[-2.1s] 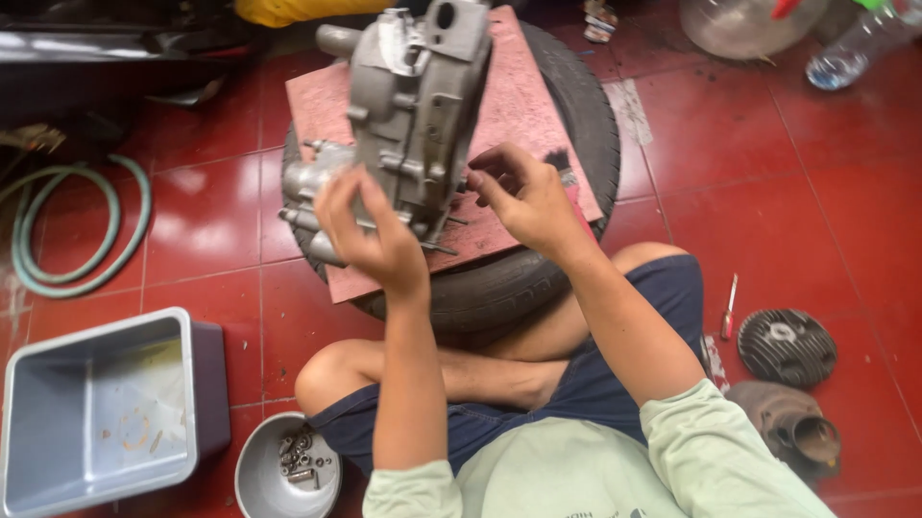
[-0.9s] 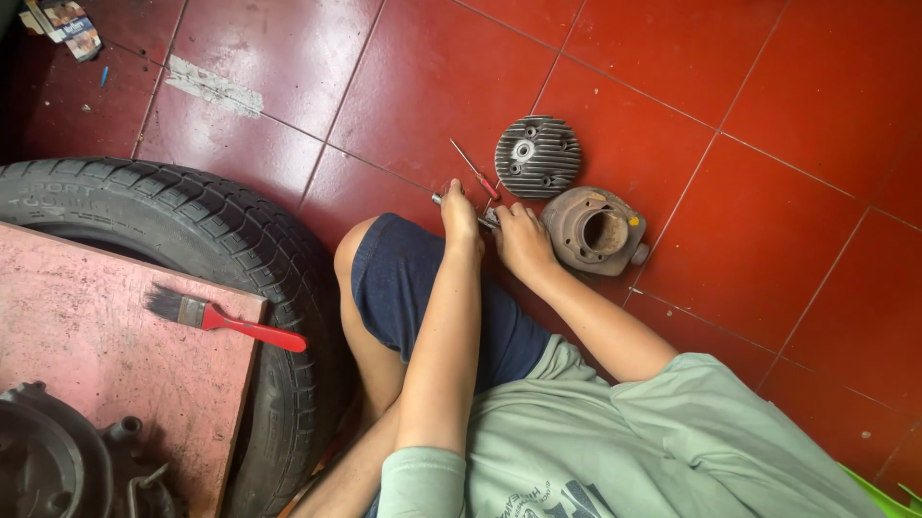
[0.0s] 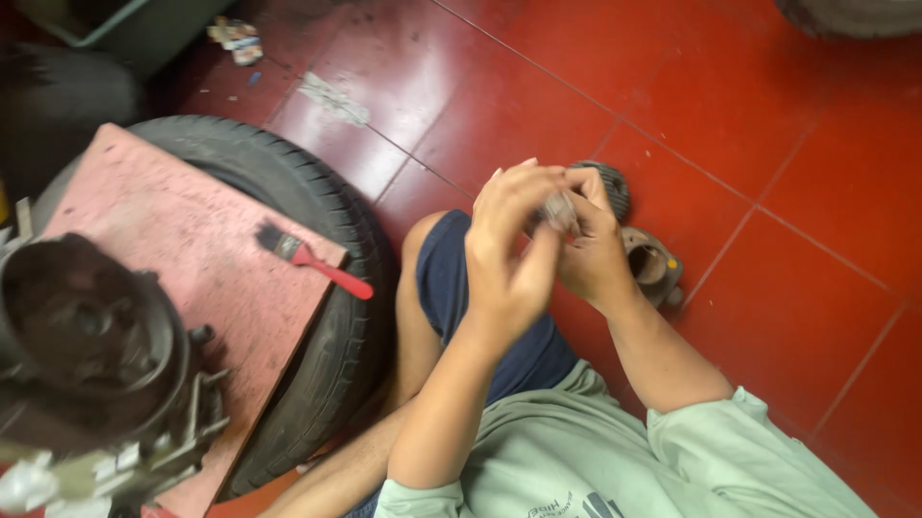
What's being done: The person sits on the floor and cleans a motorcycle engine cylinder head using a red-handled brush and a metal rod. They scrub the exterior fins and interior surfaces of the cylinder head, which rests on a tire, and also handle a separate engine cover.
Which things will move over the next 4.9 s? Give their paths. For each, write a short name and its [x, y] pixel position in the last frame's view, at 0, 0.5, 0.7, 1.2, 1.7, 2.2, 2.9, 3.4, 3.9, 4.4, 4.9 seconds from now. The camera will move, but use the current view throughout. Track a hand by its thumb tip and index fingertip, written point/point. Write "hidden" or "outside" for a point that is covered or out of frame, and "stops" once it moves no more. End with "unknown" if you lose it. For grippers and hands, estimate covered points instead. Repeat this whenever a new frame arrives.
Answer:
grey metal engine crankcase: [98, 371] [98, 371] [98, 371] [95, 323] [80, 306] [58, 268] [87, 266] [85, 262] [86, 264] [94, 265] [96, 265]
long screwdriver with silver metal handle: [559, 213] [214, 282] [124, 375] [46, 342] [17, 301] [1, 254] [205, 408] [186, 411] [154, 424] [130, 452] [130, 444]
left hand: [552, 216]/[568, 188] [251, 434]/[249, 438] outside outside outside outside outside outside outside outside outside
right hand: [518, 221]/[528, 206] [271, 346]/[238, 281] [206, 437]/[150, 373] [75, 460]/[69, 376] [63, 401]/[20, 320] [33, 320]/outside [202, 424]/[199, 417] [178, 427]/[174, 414] [121, 440]/[124, 421] [88, 484]/[88, 426] [89, 464]/[79, 426]

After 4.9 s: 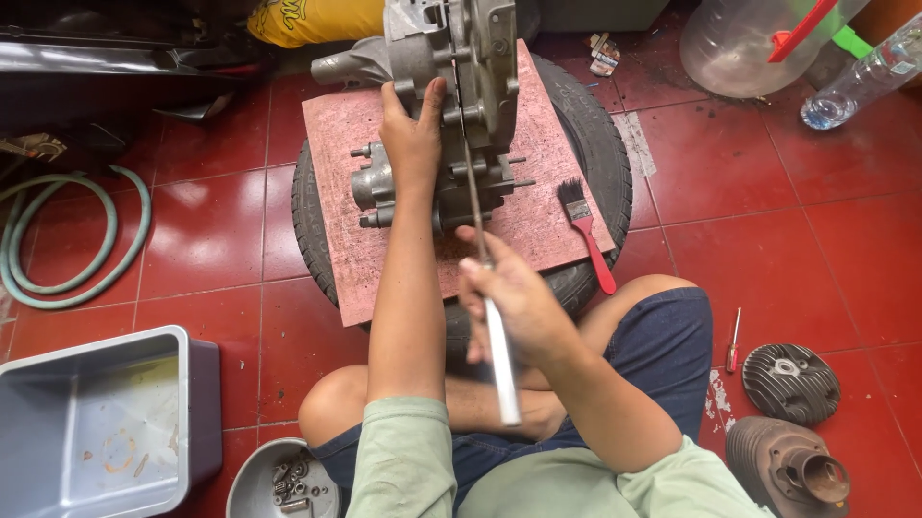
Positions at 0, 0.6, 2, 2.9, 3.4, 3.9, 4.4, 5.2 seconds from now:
long screwdriver with silver metal handle: [486, 273] [474, 270] [484, 253] [457, 283] [491, 303] [498, 317] [477, 328] [494, 339]
left hand: [443, 84]/[415, 86] [444, 82]/[409, 83] [449, 75]/[422, 88] [448, 79]/[422, 89] [445, 84]/[400, 83] [447, 85]/[416, 84] [441, 84]/[400, 78] [438, 153]/[409, 139]
right hand: [471, 264]/[456, 227] [460, 264]/[449, 229] [465, 239]/[451, 219] [435, 270]/[426, 246] [479, 298]/[454, 274] [484, 321]/[463, 298] [454, 335]/[445, 304] [479, 346]/[470, 325]

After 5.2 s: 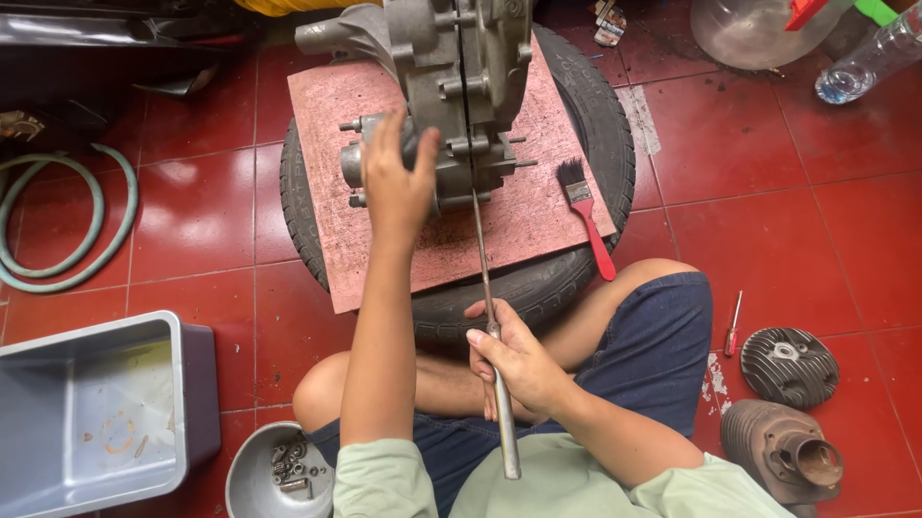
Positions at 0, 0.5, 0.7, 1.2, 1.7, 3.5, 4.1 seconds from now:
grey metal engine crankcase: [449, 94] [446, 91] [449, 92] [444, 79] [447, 61] [433, 45] [441, 68]
long screwdriver with silver metal handle: [493, 325] [486, 321] [468, 321] [514, 228] [535, 222] [422, 110] [473, 80]
left hand: [436, 130]/[405, 113] [444, 162]/[410, 123] [446, 158]/[411, 119] [445, 156]/[410, 118] [492, 134]/[490, 127] [417, 63]/[400, 49] [425, 67]/[405, 54]
right hand: [477, 332]/[468, 310] [470, 326]/[465, 302] [446, 321]/[443, 301] [504, 216]/[494, 187] [536, 186]/[505, 154] [345, 145]/[382, 148] [427, 78]/[445, 93]

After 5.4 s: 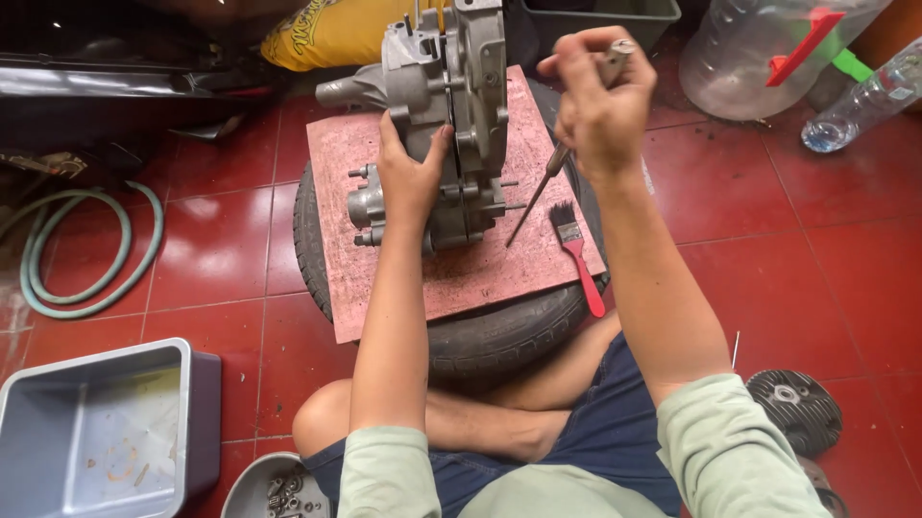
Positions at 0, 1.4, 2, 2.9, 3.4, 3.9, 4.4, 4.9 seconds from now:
grey metal engine crankcase: [439, 129] [446, 131] [460, 126] [460, 128] [487, 109] [483, 107] [501, 101] [511, 98]
long screwdriver with silver metal handle: [565, 147] [386, 200] [500, 224] [399, 173] [456, 134] [544, 181] [579, 168] [627, 121]
left hand: [451, 129]/[405, 108] [352, 217]/[358, 229] [360, 191]/[377, 196] [338, 138]/[334, 151] [374, 97]/[359, 109] [361, 100]/[357, 89] [373, 99]/[393, 80] [379, 115]/[375, 139]
right hand: [572, 45]/[570, 54] [375, 218]/[370, 209] [399, 230]/[394, 183] [378, 184]/[373, 165] [435, 163]/[436, 133] [425, 184]/[456, 161] [502, 196]/[517, 156] [593, 172]/[588, 123]

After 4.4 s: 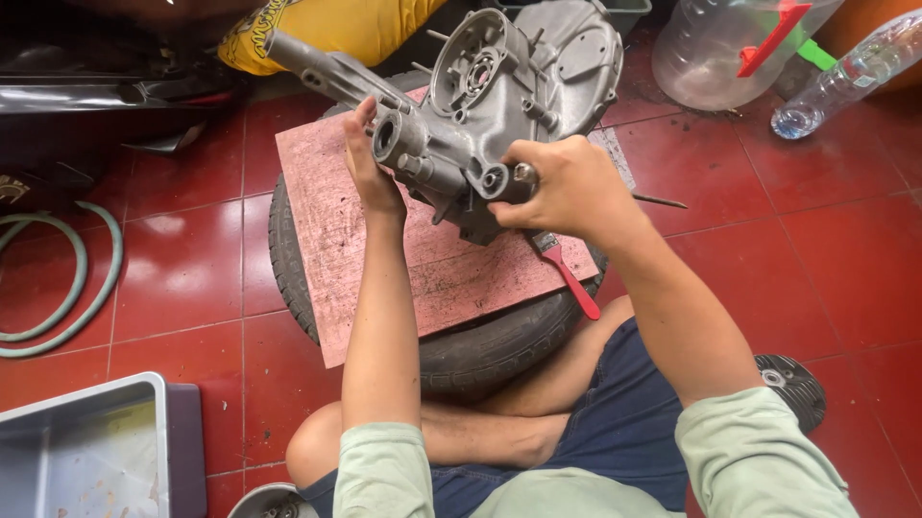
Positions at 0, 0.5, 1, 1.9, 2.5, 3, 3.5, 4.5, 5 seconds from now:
grey metal engine crankcase: [490, 115] [496, 109] [496, 96] [459, 145] [467, 152] [459, 159] [464, 161] [474, 164] [475, 164]
long screwdriver with silver metal handle: [576, 184] [624, 134] [589, 223] [551, 94] [617, 182] [615, 214] [670, 199] [714, 294] [686, 299]
left hand: [350, 115]/[370, 94] [355, 129]/[351, 152] [386, 130]/[401, 137] [384, 182]/[391, 188] [361, 159]/[356, 164] [466, 142]/[399, 106] [475, 131]/[454, 104] [520, 155]/[478, 126] [517, 152]/[481, 125]
right hand: [496, 216]/[509, 173] [589, 187]/[582, 137] [441, 222]/[469, 124] [506, 147]/[512, 69] [483, 161]/[514, 102] [473, 158]/[501, 120] [667, 125]/[636, 127] [872, 295]/[821, 313] [782, 330]/[778, 330]

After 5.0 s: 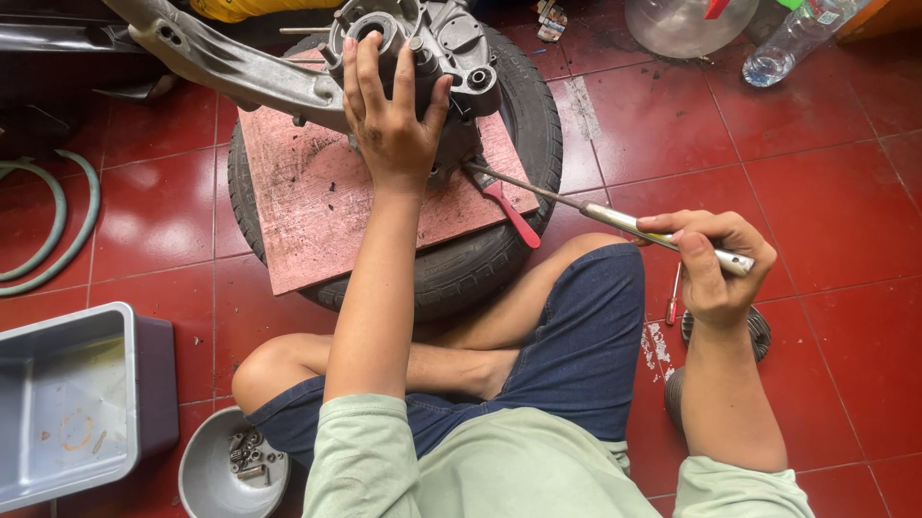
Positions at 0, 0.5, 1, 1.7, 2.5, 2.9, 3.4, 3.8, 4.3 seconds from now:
long screwdriver with silver metal handle: [601, 213] [594, 221] [591, 231] [607, 208] [587, 240] [603, 225] [625, 200] [620, 205] [619, 209]
right hand: [684, 237]/[680, 237] [652, 258]/[649, 242] [653, 267]/[629, 250] [675, 218]/[638, 211] [655, 261]/[628, 251] [674, 254]/[643, 243] [698, 207]/[662, 207] [693, 207]/[659, 212] [680, 213]/[652, 212]

